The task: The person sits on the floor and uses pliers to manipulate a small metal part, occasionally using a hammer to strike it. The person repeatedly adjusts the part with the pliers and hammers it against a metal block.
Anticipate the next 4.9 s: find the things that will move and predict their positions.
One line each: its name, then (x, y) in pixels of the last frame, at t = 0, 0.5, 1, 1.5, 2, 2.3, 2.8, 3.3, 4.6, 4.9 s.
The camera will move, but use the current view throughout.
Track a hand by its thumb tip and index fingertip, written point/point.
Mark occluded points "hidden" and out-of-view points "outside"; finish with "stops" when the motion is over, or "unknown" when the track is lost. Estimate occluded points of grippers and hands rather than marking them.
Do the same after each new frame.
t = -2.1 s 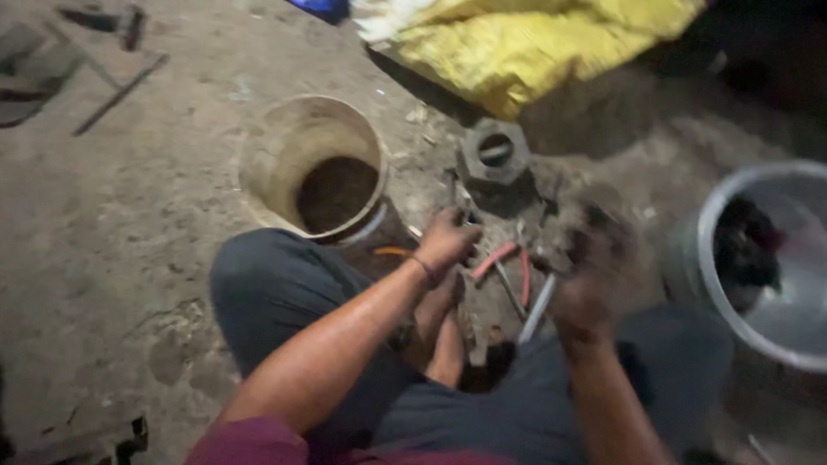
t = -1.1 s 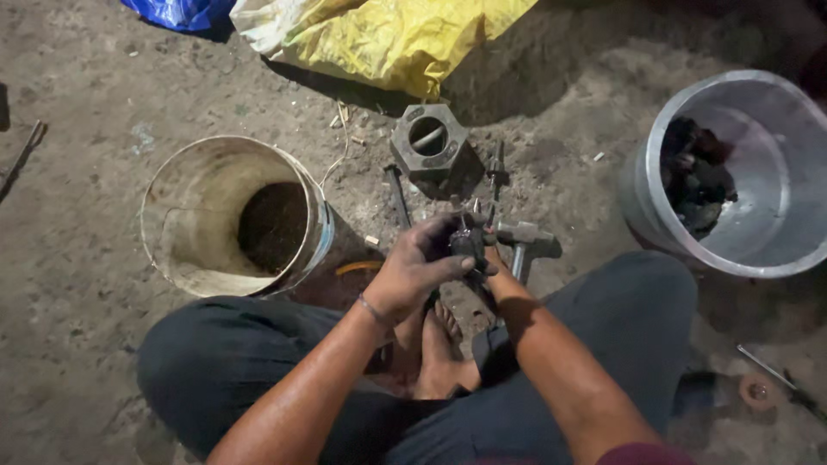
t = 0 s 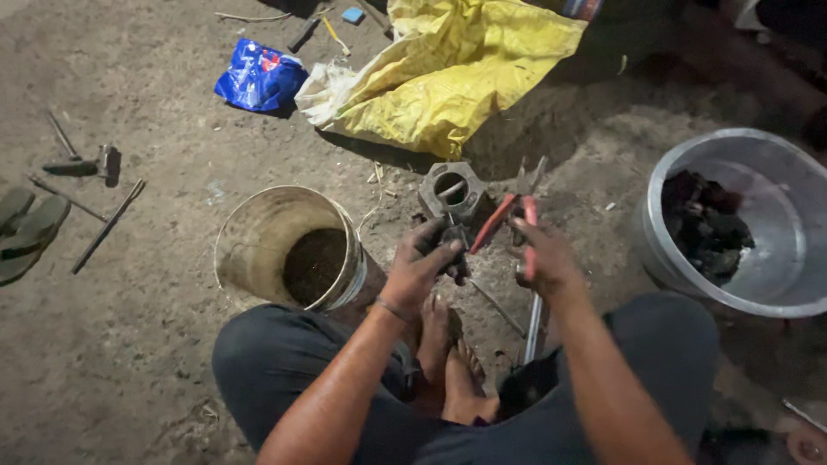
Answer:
red-handled pliers: (521, 209) (495, 256) (489, 261) (444, 301) (480, 299) (508, 304) (557, 288) (518, 238) (491, 289) (509, 287)
small black motor armature: (452, 248) (453, 238) (436, 233) (379, 227) (404, 237) (421, 246) (437, 257) (439, 252) (447, 257) (445, 248)
left hand: (460, 246)/(464, 234) (464, 243)/(459, 214) (451, 221)/(446, 224) (352, 199)/(370, 206) (386, 206)/(395, 204) (424, 212)/(431, 224) (454, 248)/(449, 267) (424, 218)/(443, 237) (452, 247)/(461, 242) (463, 259)/(451, 231)
right hand: (520, 225)/(514, 234) (494, 287)/(495, 277) (488, 286)/(495, 271) (447, 330)/(446, 339) (486, 333)/(487, 308) (531, 339)/(529, 308) (599, 329)/(590, 290) (526, 280)/(535, 263) (501, 322)/(495, 307) (511, 301)/(522, 294)

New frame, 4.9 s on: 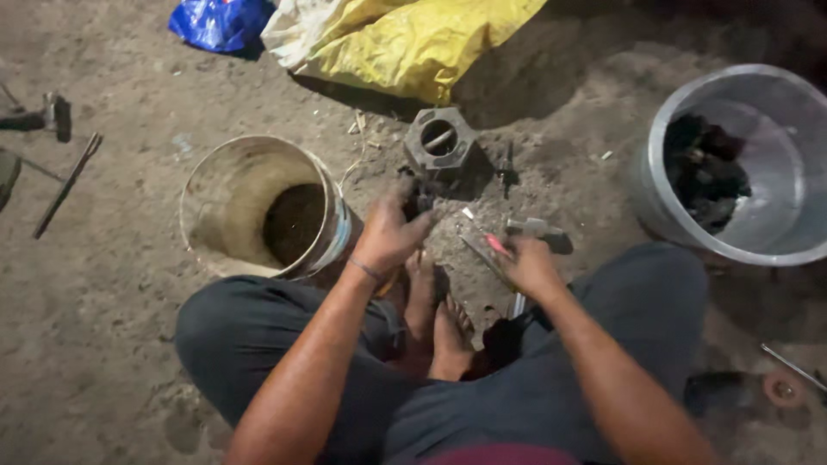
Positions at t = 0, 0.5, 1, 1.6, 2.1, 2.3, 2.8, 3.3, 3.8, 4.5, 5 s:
red-handled pliers: (491, 240) (456, 268) stops
small black motor armature: (419, 204) (442, 237) (407, 199) (448, 226) (437, 223) (442, 221) (445, 231) (445, 244) (437, 240) (440, 226) (398, 197)
left hand: (439, 216)/(426, 185) (455, 228)/(452, 225) (406, 176)/(418, 199) (451, 218)/(453, 205) (447, 211)/(428, 209) (454, 211)/(433, 205) (437, 213)/(452, 219) (445, 228)/(443, 207) (442, 206)/(437, 228) (456, 204)/(446, 212) (374, 169)/(402, 182)
right hand: (492, 255)/(504, 247) (468, 245)/(464, 217) (446, 266)/(453, 260) (466, 244)/(463, 217) (460, 258)/(453, 242) (465, 250)/(460, 237) (458, 253)/(469, 248) (455, 267)/(453, 259) (448, 273)/(449, 264) (457, 266)/(455, 256) (566, 189)/(559, 194)

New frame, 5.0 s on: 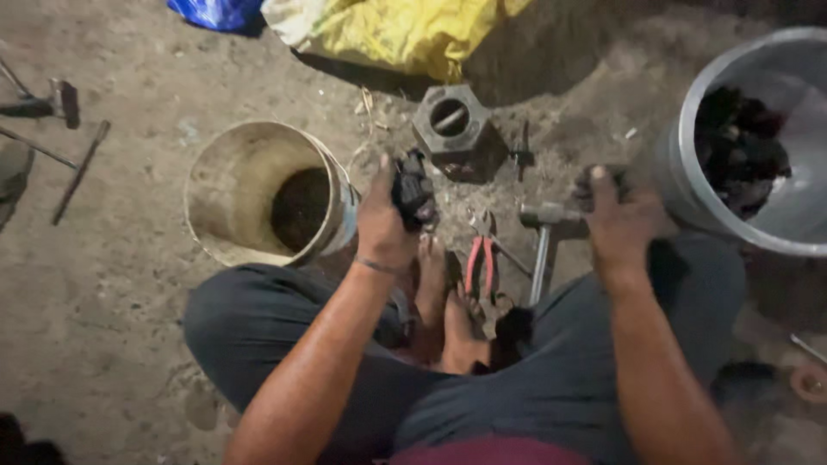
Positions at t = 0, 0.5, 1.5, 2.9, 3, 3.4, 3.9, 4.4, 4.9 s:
red-handled pliers: (482, 249) (470, 243) (476, 212) (463, 235) (461, 237) (483, 216) (484, 211) (470, 213) (468, 213)
small black motor armature: (412, 190) (409, 184) (416, 169) (417, 186) (415, 185) (441, 170) (423, 188) (419, 192) (414, 191)
left hand: (386, 160)/(416, 174) (378, 151)/(416, 164) (388, 148)/(406, 154) (391, 157)/(428, 151) (390, 159)/(432, 152) (443, 186)/(445, 150) (400, 169)/(408, 152) (395, 153)/(419, 174) (390, 149)/(421, 180)
right hand: (593, 177)/(585, 181) (464, 258)/(474, 254) (472, 250)/(472, 255) (466, 276)/(465, 288) (469, 278)/(464, 285) (478, 258)/(486, 269) (484, 251)/(491, 226) (476, 241)/(480, 216) (477, 241)/(478, 214)

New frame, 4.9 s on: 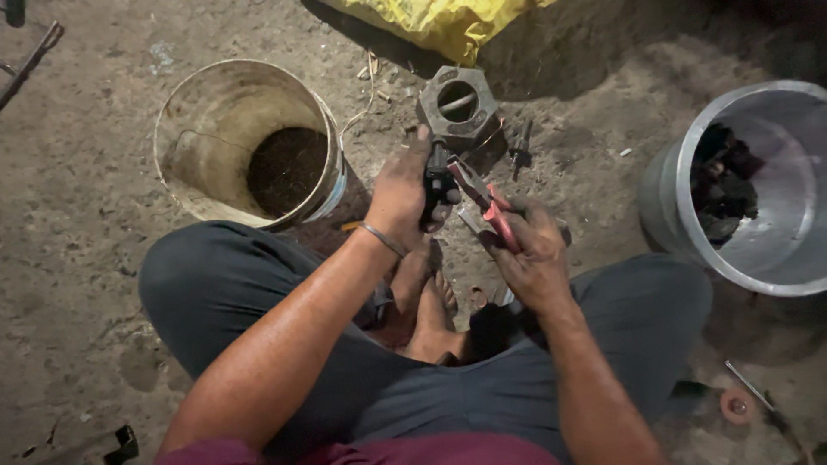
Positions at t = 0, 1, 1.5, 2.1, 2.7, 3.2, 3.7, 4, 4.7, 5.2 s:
red-handled pliers: (490, 208) (441, 234) (471, 217) (477, 240) (481, 246) (484, 209) (478, 220) (476, 234) (489, 234) (485, 246)
small black motor armature: (437, 176) (378, 144) (425, 168) (423, 190) (434, 207) (433, 176) (425, 175) (445, 189) (424, 164) (469, 209)
left hand: (422, 127)/(445, 166) (395, 122)/(397, 145) (407, 125)/(427, 143) (435, 144)/(442, 158) (445, 156)/(468, 166) (419, 130)/(454, 161) (429, 137)/(447, 147) (433, 170)/(449, 136) (413, 149)/(424, 135) (461, 213)/(489, 185)
right hand: (487, 239)/(495, 212) (436, 276)/(434, 277) (469, 260)/(479, 247) (488, 275)/(482, 279) (507, 283)/(470, 264) (480, 242)/(487, 211) (479, 245)/(491, 232) (493, 261)/(468, 244) (493, 258)/(506, 249) (501, 212)/(508, 189)

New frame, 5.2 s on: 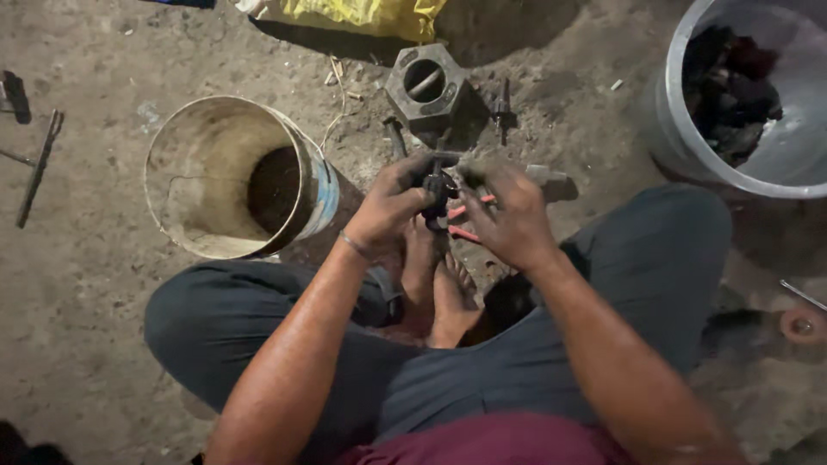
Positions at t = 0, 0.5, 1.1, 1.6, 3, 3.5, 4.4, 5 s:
small black motor armature: (435, 191) (429, 185) (418, 157) (409, 173) (425, 198) (433, 200) (435, 189) (399, 175)
left hand: (428, 197)/(452, 163) (439, 199)/(430, 159) (435, 174)/(418, 139) (425, 185)/(415, 145) (417, 157)/(435, 170) (432, 170)/(441, 185) (451, 186)/(443, 173) (378, 156)/(395, 149)
right hand: (463, 189)/(463, 164) (475, 198)/(475, 186) (455, 219)/(458, 208) (489, 200)/(496, 194) (440, 221)/(445, 183) (479, 181)/(480, 173) (478, 196)/(481, 186) (472, 210)/(474, 187)

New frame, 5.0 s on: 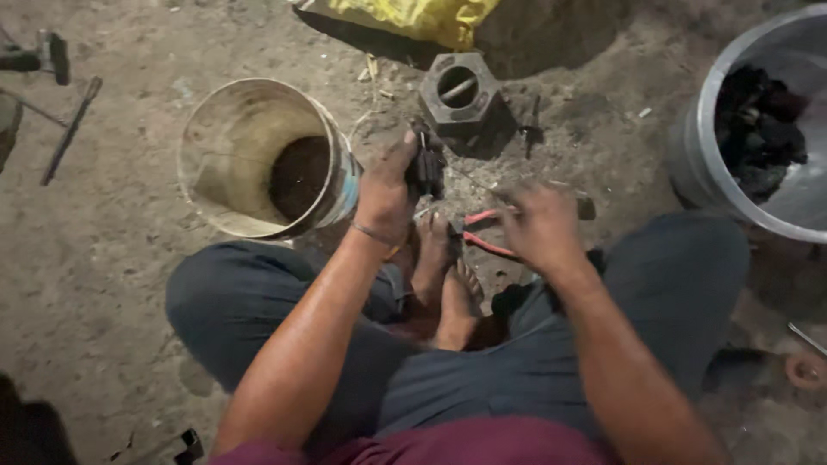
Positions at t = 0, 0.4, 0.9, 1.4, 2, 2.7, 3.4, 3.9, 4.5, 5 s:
small black motor armature: (426, 167) (452, 191) (399, 152) (433, 178) (438, 189) (446, 203) (494, 211) (470, 188) (500, 136) (514, 151)
left hand: (408, 146)/(424, 141) (454, 166)/(467, 180) (390, 127)/(405, 131) (423, 147)/(441, 161) (453, 163)/(448, 183) (460, 210)/(457, 206) (508, 224)/(511, 213) (484, 199)/(484, 187) (511, 150)/(515, 133) (510, 145)/(512, 143)
right hand: (495, 209)/(499, 187) (495, 183)/(493, 180) (465, 224)/(470, 211) (446, 210)/(449, 192) (523, 166)/(517, 165) (477, 209)/(477, 196) (577, 155)/(577, 139) (529, 162)/(525, 145) (508, 201)/(497, 187) (513, 198)/(520, 149)

